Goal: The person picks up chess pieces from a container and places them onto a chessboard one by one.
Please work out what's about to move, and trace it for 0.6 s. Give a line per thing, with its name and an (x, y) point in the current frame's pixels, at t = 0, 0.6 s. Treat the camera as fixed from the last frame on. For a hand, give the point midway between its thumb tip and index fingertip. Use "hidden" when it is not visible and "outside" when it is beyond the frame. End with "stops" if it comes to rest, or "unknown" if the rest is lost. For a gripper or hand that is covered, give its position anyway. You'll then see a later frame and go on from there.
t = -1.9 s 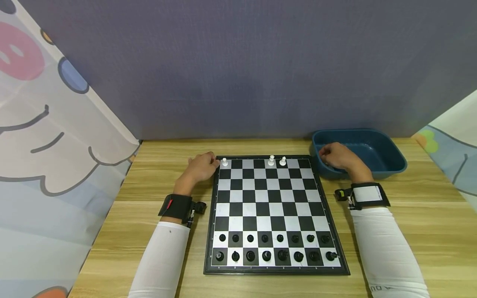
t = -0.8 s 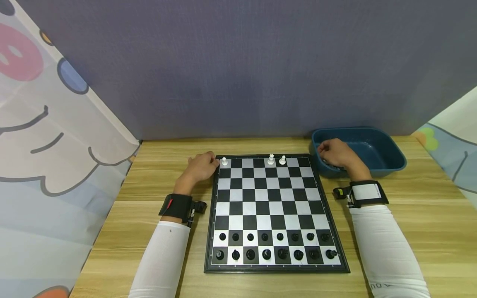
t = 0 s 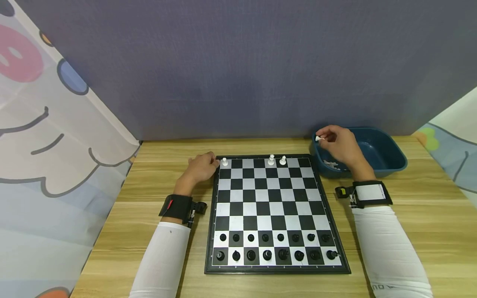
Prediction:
white chess pawn: (318, 138) (308, 139)
right hand: (322, 137) (313, 136)

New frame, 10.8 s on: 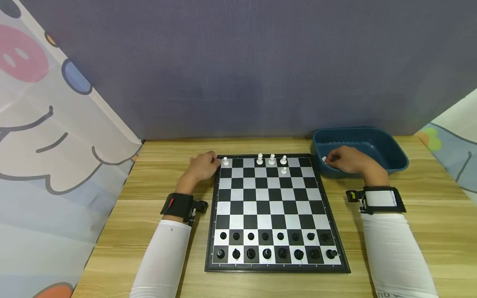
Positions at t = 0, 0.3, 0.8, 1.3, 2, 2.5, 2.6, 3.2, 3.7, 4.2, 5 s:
white chess rook: (325, 159) (325, 158) (324, 157) (325, 155) (323, 149) (321, 146) (318, 147) (307, 154) (305, 159) stops
right hand: (332, 165) (331, 164) (331, 164) (332, 157) (330, 149) (327, 144) (325, 144) (312, 152) (310, 157) stops

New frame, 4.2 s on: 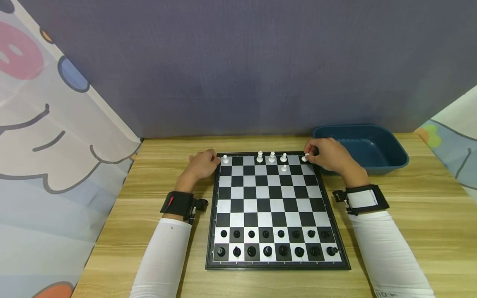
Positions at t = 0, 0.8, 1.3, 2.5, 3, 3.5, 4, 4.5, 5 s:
white chess knight: hidden hidden hidden hidden hidden (325, 156) (325, 156) (325, 151) (327, 144)
right hand: (310, 156) (309, 156) (314, 146) (327, 151) (326, 154) (327, 156) (327, 156) (329, 154) (331, 143)

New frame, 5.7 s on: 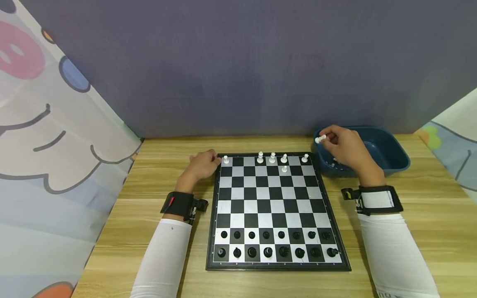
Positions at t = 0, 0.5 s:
white chess knight: (320, 139) (304, 143)
right hand: (325, 137) (307, 142)

